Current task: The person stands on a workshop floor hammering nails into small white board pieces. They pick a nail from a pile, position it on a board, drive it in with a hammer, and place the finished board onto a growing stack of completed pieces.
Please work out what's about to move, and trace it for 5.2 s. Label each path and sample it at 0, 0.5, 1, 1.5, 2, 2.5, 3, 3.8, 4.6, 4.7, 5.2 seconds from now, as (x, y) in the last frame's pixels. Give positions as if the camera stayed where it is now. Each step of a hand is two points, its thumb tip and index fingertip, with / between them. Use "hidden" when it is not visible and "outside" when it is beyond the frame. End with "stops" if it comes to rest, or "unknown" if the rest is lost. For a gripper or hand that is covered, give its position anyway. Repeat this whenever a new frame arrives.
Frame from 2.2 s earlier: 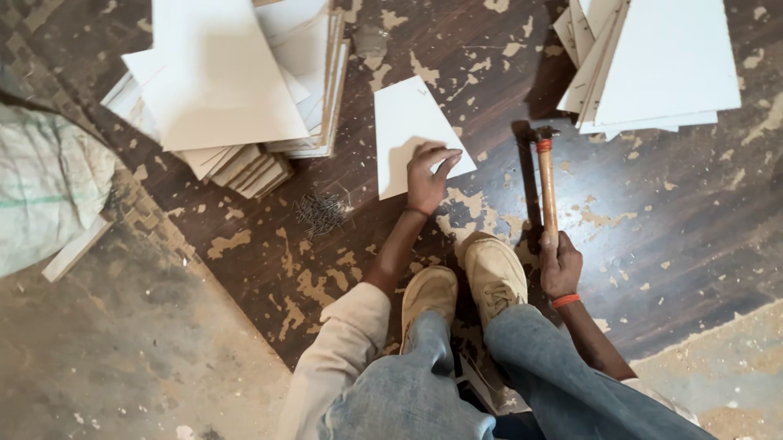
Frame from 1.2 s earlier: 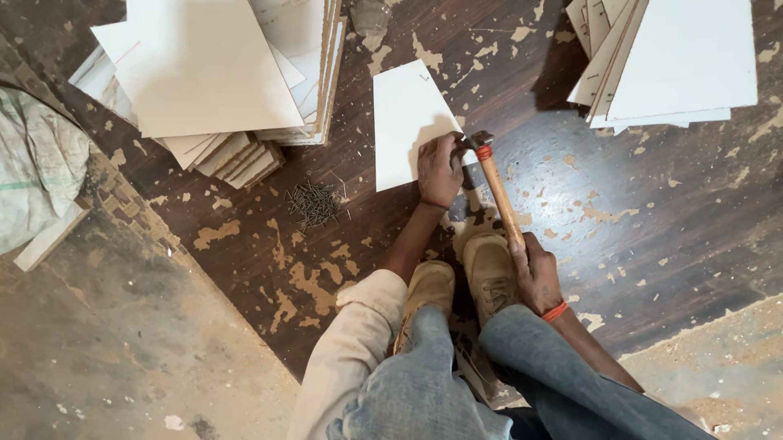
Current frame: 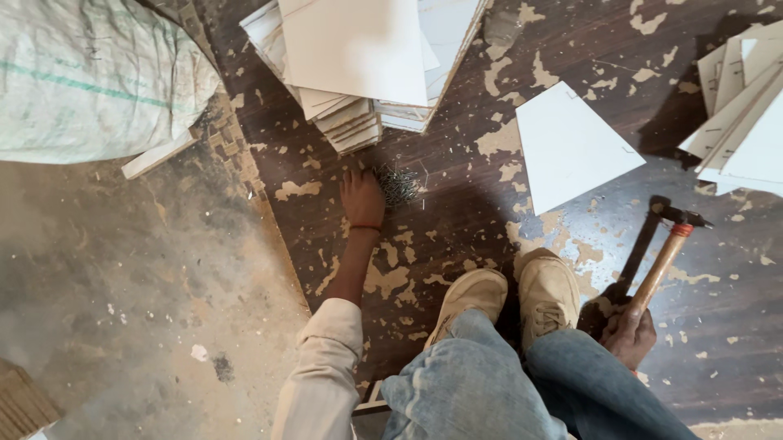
wooden-handled hammer: (658, 269) (633, 262) (582, 231) (580, 188) (556, 177) (575, 178) (622, 302) (605, 293) (559, 253) (562, 249) (605, 284)
left hand: (370, 174)/(368, 171) (485, 156)/(491, 149) (511, 127)/(516, 111) (515, 128)/(520, 119) (514, 133)/(521, 115) (524, 127)/(525, 103) (428, 187)/(421, 182) (522, 186)/(526, 175) (519, 195)/(535, 176) (519, 195)/(536, 176) (518, 197)/(530, 191)
right hand: (638, 304)/(617, 317) (615, 310)/(593, 319) (581, 280)/(565, 297) (576, 248)/(562, 259) (559, 239)/(556, 248) (576, 239)/(567, 246) (611, 343)/(598, 351) (591, 332)/(576, 346) (571, 305)/(568, 314) (573, 304)/(569, 315) (590, 325)/(596, 330)

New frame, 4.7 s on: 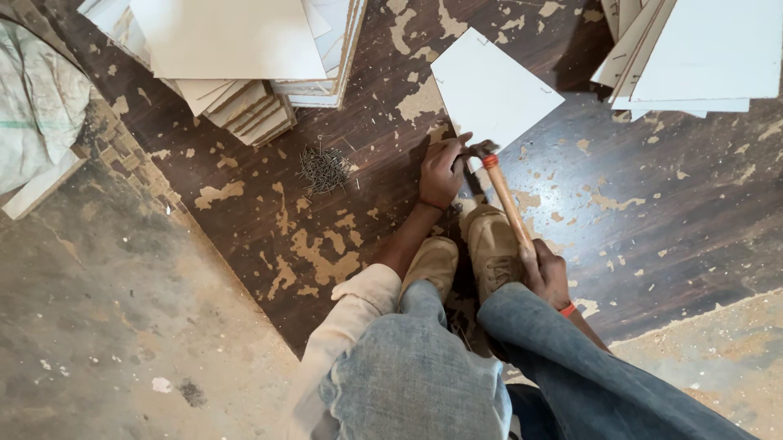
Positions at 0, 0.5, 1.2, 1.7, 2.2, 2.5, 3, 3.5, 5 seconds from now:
wooden-handled hammer: (505, 202) (552, 225) (589, 272) (577, 235) (574, 230) (581, 229) (517, 189) (537, 202) (526, 127)
white trapezoid board: (489, 94) (489, 99) (698, 36) stops
white trapezoid board: (226, 34) (226, 34) (226, 34) (255, 23) (466, 143) (446, 139) (446, 139) (425, 104) (427, 113)
left hand: (458, 154)/(470, 132) (456, 157)/(467, 149) (480, 112)/(475, 63) (277, 110)/outside (447, 129)/(478, 129) (386, 170)/(373, 150) (316, 170)/(314, 169) (437, 76)/(438, 64) (453, 64)/(451, 47)
right hand: (527, 250)/(525, 260) (546, 265)/(552, 268) (650, 106)/(625, 126) (552, 247)/(575, 233) (553, 248)/(574, 251) (562, 246)/(584, 250) (517, 213)/(539, 203) (544, 249)/(543, 262) (532, 182)/(527, 192)

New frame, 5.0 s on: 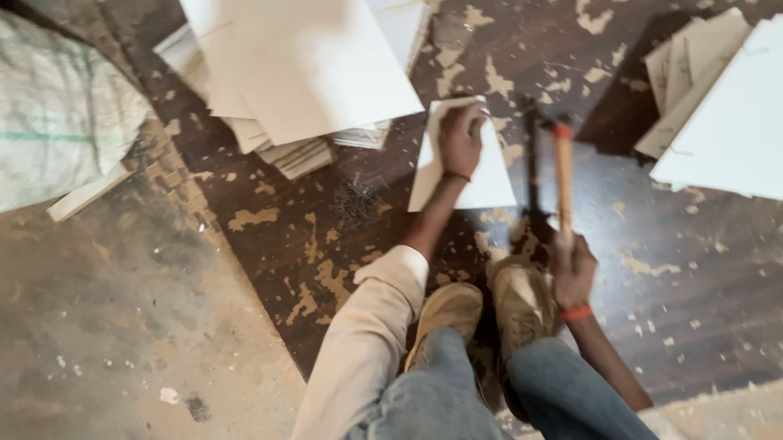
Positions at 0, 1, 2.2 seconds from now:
wooden-handled hammer: (564, 189) (608, 218) (573, 212)
white trapezoid board: (461, 159) (487, 137) (467, 135)
left hand: (490, 113)/(490, 97) (375, 176)/(372, 176) (520, 150)/(529, 118)
right hand: (560, 235)/(553, 243) (586, 257)/(572, 262) (553, 265)/(544, 273)

